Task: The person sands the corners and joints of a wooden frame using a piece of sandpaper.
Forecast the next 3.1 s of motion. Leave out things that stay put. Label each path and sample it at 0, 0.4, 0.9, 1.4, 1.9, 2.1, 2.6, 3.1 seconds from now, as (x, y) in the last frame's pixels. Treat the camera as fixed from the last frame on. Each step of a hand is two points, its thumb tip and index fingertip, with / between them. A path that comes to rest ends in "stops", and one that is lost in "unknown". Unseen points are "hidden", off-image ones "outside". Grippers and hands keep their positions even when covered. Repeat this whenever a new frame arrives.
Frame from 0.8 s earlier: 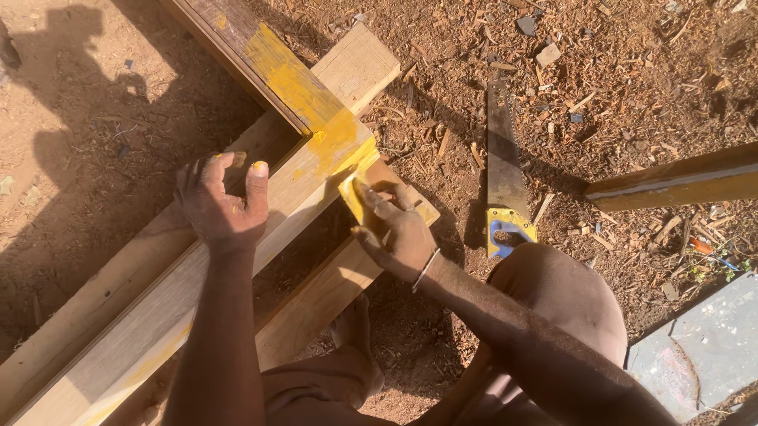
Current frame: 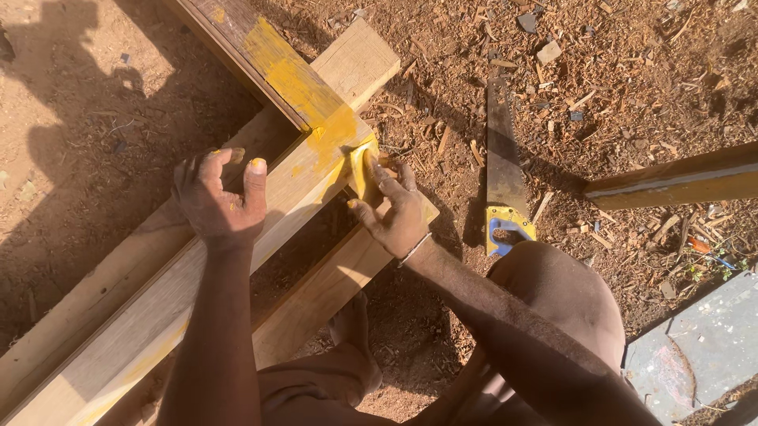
yellow-stained piece of sandpaper: (364, 173) (366, 180) (399, 82) (390, 137) (404, 115) (416, 108) (381, 148) (416, 134)
left hand: (260, 163)/(229, 153) (255, 160)/(231, 154) (255, 163)/(227, 156) (255, 157)/(226, 147) (252, 158)/(226, 150) (253, 162)/(231, 153) (244, 162)/(220, 155) (245, 164)/(217, 159)
right hand: (356, 207)/(373, 159) (385, 210)/(358, 184) (419, 114)/(388, 100) (410, 149)/(379, 143) (412, 142)/(383, 139) (437, 139)/(421, 97) (416, 174)/(393, 160) (425, 153)/(406, 143)

